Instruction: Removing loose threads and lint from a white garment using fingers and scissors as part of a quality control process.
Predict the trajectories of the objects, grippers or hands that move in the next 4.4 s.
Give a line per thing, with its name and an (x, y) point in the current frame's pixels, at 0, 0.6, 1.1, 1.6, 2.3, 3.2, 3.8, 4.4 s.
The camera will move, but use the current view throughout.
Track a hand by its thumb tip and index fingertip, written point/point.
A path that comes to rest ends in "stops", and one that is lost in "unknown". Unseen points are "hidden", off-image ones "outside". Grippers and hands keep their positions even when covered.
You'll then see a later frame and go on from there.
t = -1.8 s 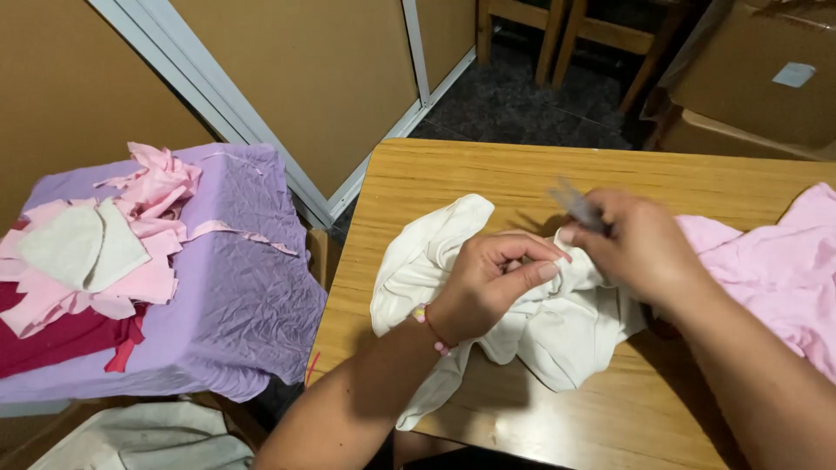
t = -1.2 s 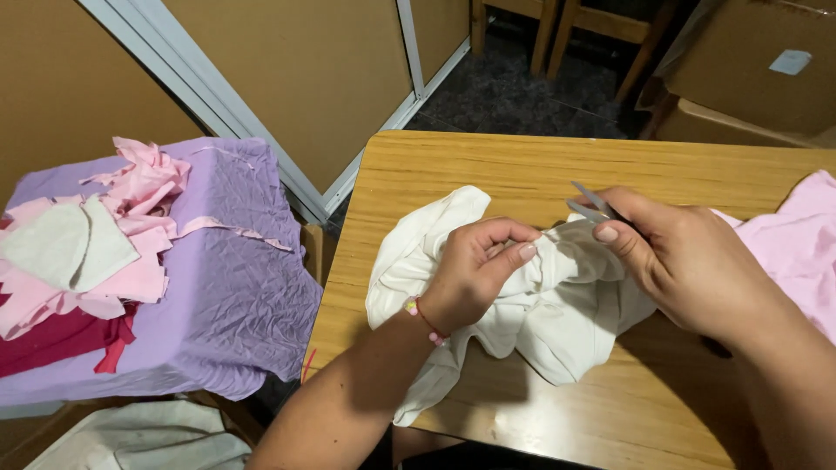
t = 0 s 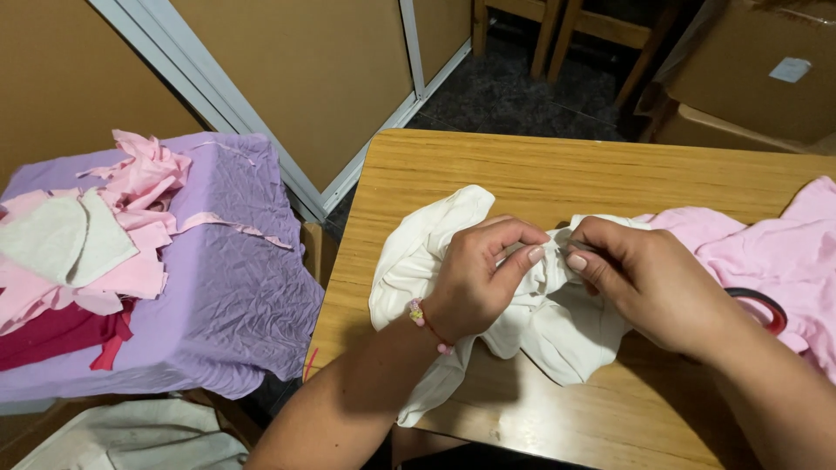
white garment: (525, 300) (526, 304) (528, 301) (526, 302) (528, 302) (533, 312) stops
scissors with red and black handles: (735, 302) (725, 292) (723, 292) (720, 292) (722, 300) (746, 341) (763, 352) (748, 344)
left hand: (541, 248)/(549, 249) (543, 256)/(550, 257) (544, 255)/(552, 256) (542, 253)/(549, 254) (548, 253)/(553, 260) (560, 268)/(566, 272) (566, 272)/(569, 276) (563, 270)/(575, 275)
right hand: (572, 258)/(587, 280) (559, 264)/(583, 285) (558, 263)/(581, 282) (559, 259)/(586, 279) (556, 260)/(579, 274) (593, 257)/(615, 280) (584, 279)/(580, 288) (577, 283)/(578, 285)

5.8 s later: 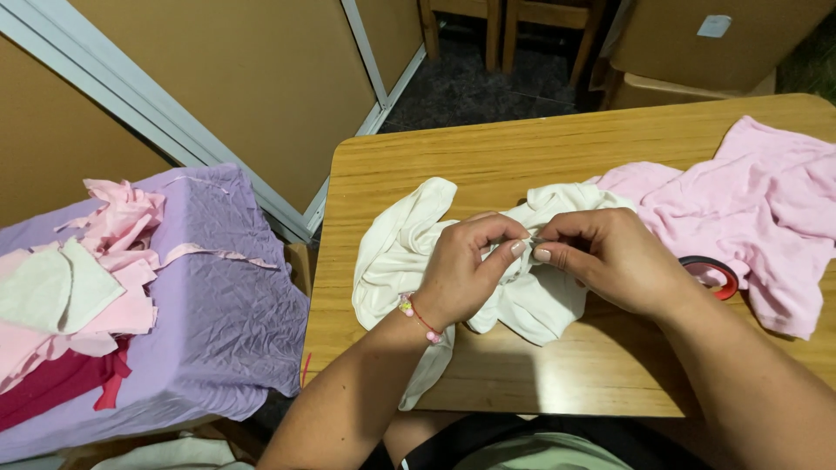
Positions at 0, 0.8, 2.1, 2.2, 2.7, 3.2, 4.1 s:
scissors with red and black handles: (698, 270) (685, 275) (673, 260) (673, 262) (728, 279) (699, 267) (693, 270)
right hand: (537, 250)/(540, 256) (533, 240)/(536, 248) (550, 243)/(549, 237) (550, 240)/(550, 236) (585, 217)/(604, 136) (550, 255)/(543, 251) (542, 259)/(537, 260)

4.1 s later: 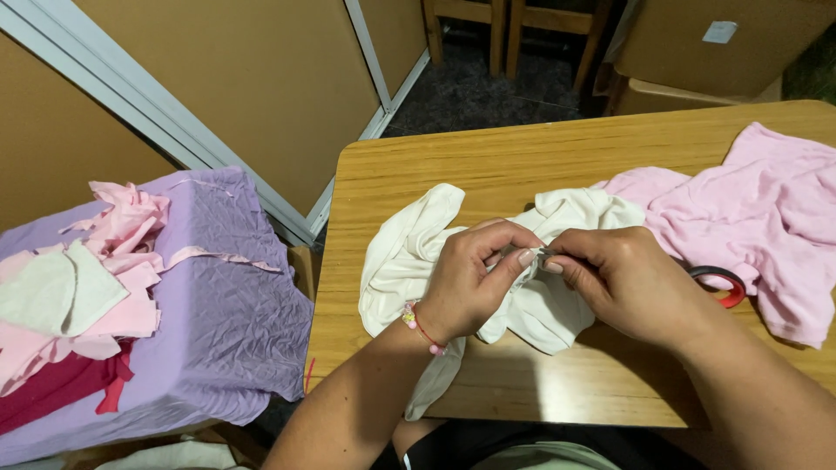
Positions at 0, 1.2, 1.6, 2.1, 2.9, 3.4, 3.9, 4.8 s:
scissors with red and black handles: (705, 278) hidden (589, 255) (679, 251) (669, 230) (669, 230) (708, 280) (706, 284)
left hand: (531, 253)/(541, 252) (538, 265)/(545, 267) (508, 256)/(538, 258) (526, 244)/(528, 243) (526, 245)/(531, 248) (524, 245)/(529, 247) (517, 248)/(523, 256) (525, 258)/(529, 266)
right hand: (551, 265)/(545, 266) (554, 262)/(554, 258) (558, 259)/(566, 254) (545, 269)/(551, 254) (559, 256)/(546, 252) (555, 258)/(547, 249) (554, 258)/(544, 241) (548, 265)/(550, 269)

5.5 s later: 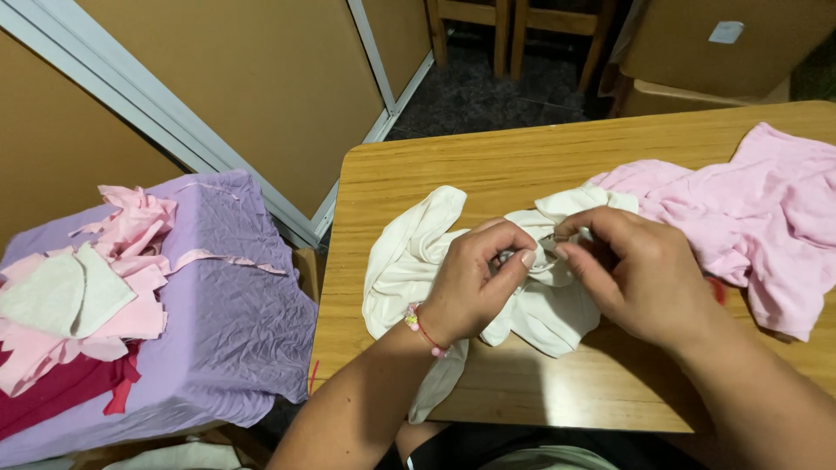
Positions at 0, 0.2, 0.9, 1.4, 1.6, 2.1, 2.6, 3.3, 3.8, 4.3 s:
scissors with red and black handles: (712, 289) (682, 239) (678, 235) (677, 232) (675, 234) (696, 220) (690, 240) (683, 265) (683, 266) (600, 259)
left hand: (529, 254)/(533, 261) (532, 256)/(534, 266) (539, 261)/(530, 276) (538, 265)/(553, 240) (538, 266)/(549, 259) (537, 259)/(546, 256) (534, 255)/(543, 255) (551, 268)/(538, 266) (536, 263)/(529, 279) (527, 254)/(522, 272)
right hand: (566, 250)/(569, 232) (559, 268)/(555, 251) (555, 263)/(553, 260) (552, 266)/(564, 258) (548, 268)/(559, 262) (573, 250)/(576, 236) (561, 267)/(553, 255) (573, 270)/(561, 271) (575, 282)/(568, 283) (585, 272)/(553, 259)

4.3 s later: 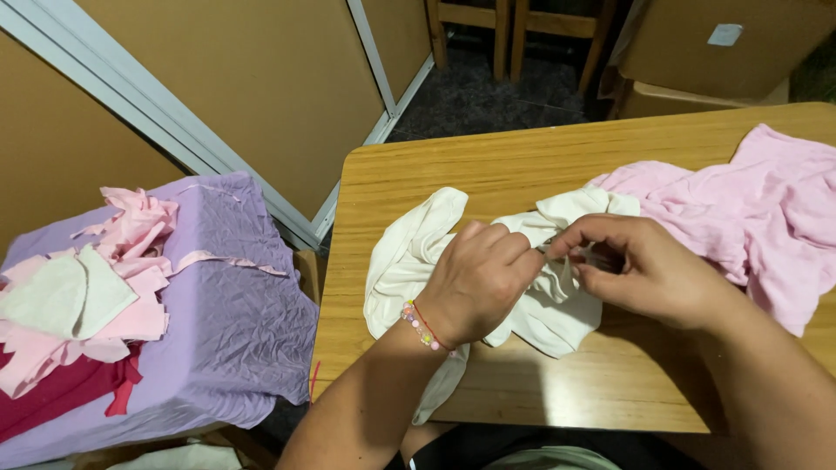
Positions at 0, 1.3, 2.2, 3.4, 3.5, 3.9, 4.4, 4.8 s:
white garment: (530, 295) (532, 294) (532, 305) (531, 293) (530, 293) (514, 286) stops
scissors with red and black handles: (598, 258) (597, 259) (596, 253) hidden hidden (631, 229) (621, 232) (619, 231)
left hand: (526, 254)/(521, 272) (527, 270)/(554, 263) (559, 289)/(554, 284) (544, 269)/(541, 264) (542, 268)/(542, 263) (522, 247)/(508, 266) (518, 254)/(530, 244) (527, 250)/(530, 255)
right hand: (583, 271)/(552, 260) (563, 278)/(568, 284) (560, 269)/(566, 274) (559, 276)/(541, 247) (557, 275)/(547, 266) (590, 243)/(598, 256) (582, 242)/(583, 251) (581, 243)/(583, 250)

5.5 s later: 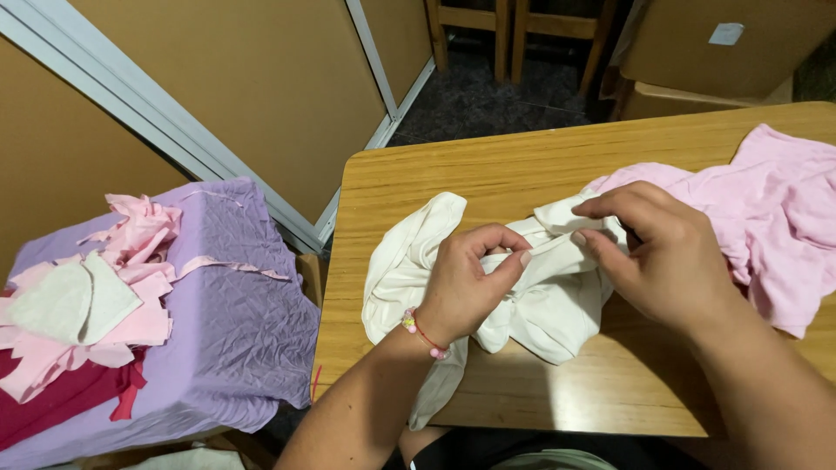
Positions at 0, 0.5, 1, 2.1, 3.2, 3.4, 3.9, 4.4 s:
white garment: (515, 292) (520, 293) (520, 293) (523, 292) (522, 291) (524, 295) (522, 294) (530, 304)
scissors with red and black handles: (632, 240) (691, 249) (686, 250) (729, 246) hidden hidden hidden (701, 263)
left hand: (525, 254)/(528, 257) (531, 256)/(534, 261) (532, 258)/(536, 262) (527, 259)/(525, 259) (532, 259)/(529, 257) (547, 264)/(546, 258) (540, 263)/(537, 268) (534, 277)/(547, 275)
right hand: (585, 234)/(582, 214) (554, 263)/(555, 251) (552, 260)/(555, 255) (602, 232)/(606, 225) (580, 247)/(578, 244) (572, 258)/(570, 249) (607, 265)/(575, 255) (609, 300)/(565, 288)

